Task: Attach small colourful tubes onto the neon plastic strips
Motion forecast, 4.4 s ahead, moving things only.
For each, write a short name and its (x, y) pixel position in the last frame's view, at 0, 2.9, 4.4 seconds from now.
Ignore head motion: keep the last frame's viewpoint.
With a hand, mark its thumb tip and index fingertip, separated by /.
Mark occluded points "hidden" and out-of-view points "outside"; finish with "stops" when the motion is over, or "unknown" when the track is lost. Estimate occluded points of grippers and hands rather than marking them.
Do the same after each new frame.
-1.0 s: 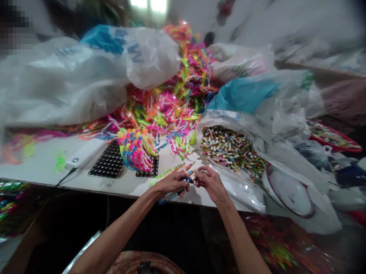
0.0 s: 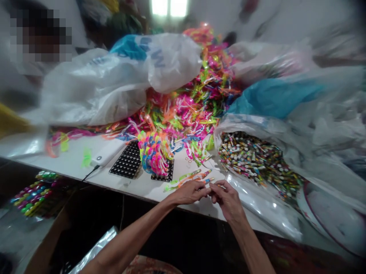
blue plastic strip: (205, 184) hidden (197, 181)
neon green plastic strip: hidden (207, 191) (178, 214)
left hand: (212, 190)/(208, 198) (220, 183)/(218, 178) (202, 209)/(209, 215)

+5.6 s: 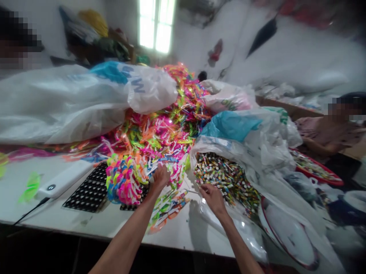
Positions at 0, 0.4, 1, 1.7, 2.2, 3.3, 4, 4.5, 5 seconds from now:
neon pink plastic strip: hidden hidden (169, 224) (157, 247) hidden (162, 195) (163, 181) hidden hidden
small colourful tube: hidden hidden (194, 195) (188, 215) hidden (177, 216) (152, 194) hidden hidden
right hand: (202, 187)/(200, 187) (203, 173)/(201, 173) (199, 196)/(194, 194) (195, 216)/(191, 214) (192, 241)/(188, 242) (172, 217)/(171, 218) (153, 194)/(153, 196) (149, 189)/(147, 188) (166, 189)/(162, 192)

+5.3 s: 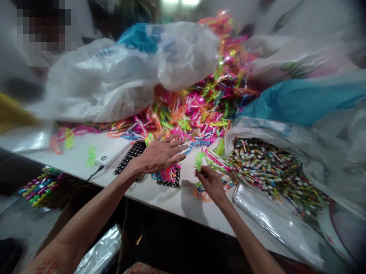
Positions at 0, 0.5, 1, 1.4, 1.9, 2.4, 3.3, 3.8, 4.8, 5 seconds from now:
blue plastic strip: (215, 183) (215, 183) (215, 183) (215, 183) (215, 183) (215, 183) (188, 167) hidden hidden hidden
neon green plastic strip: (210, 177) (210, 177) (210, 177) (195, 166) (203, 161) (203, 161) (203, 161) (203, 161) (203, 161) (200, 159)
neon green plastic strip: (199, 162) (186, 164) hidden hidden hidden hidden hidden hidden hidden hidden
left hand: (184, 157)/(190, 147) (185, 159)/(191, 146) (184, 157)/(186, 155) (184, 157)/(187, 154) (184, 157)/(188, 153) (186, 158)/(188, 154) (184, 158)/(189, 150) (184, 159)/(186, 158) (185, 159)/(188, 156) (187, 158)/(188, 155)
right hand: (198, 173)/(194, 168) (182, 174)/(183, 161) (217, 171)/(211, 170) (205, 167)/(202, 163) (233, 185)/(227, 182) unknown

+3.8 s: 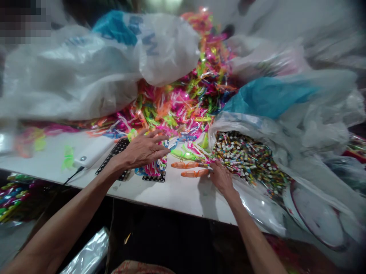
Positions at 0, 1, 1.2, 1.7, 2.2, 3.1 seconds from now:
neon green plastic strip: (186, 155) (186, 155) (184, 153) (181, 155) (177, 165) (171, 163)
left hand: (166, 153)/(169, 153) (167, 153)/(171, 150) (169, 153)/(171, 150) (165, 148)/(172, 146) stops
right hand: (209, 173)/(203, 166) (200, 160)/(198, 160) (199, 159)/(197, 160) (188, 170)/(188, 171) (181, 183)/(181, 183) (168, 176)/(167, 177)

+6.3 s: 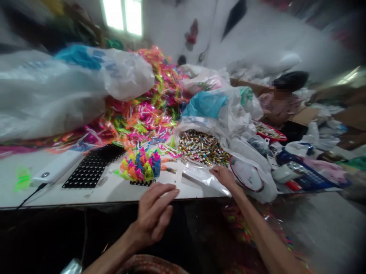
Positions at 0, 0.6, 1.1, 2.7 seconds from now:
clear plastic bag: (203, 177) (207, 154) (214, 161) (209, 156)
left hand: (169, 205)/(177, 192) (212, 204)/(218, 189) (202, 160)/(207, 158) (201, 168)/(191, 149)
right hand: (211, 171)/(212, 177) (218, 141)/(222, 149) (223, 140)/(220, 146) (223, 148)/(222, 147)

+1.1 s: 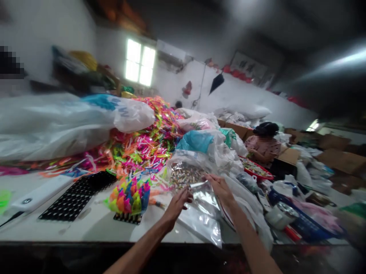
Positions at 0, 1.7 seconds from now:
clear plastic bag: (199, 194) (193, 188)
left hand: (188, 192)/(193, 191) (185, 199)/(177, 180)
right hand: (205, 174)/(204, 180) (206, 182)/(206, 180)

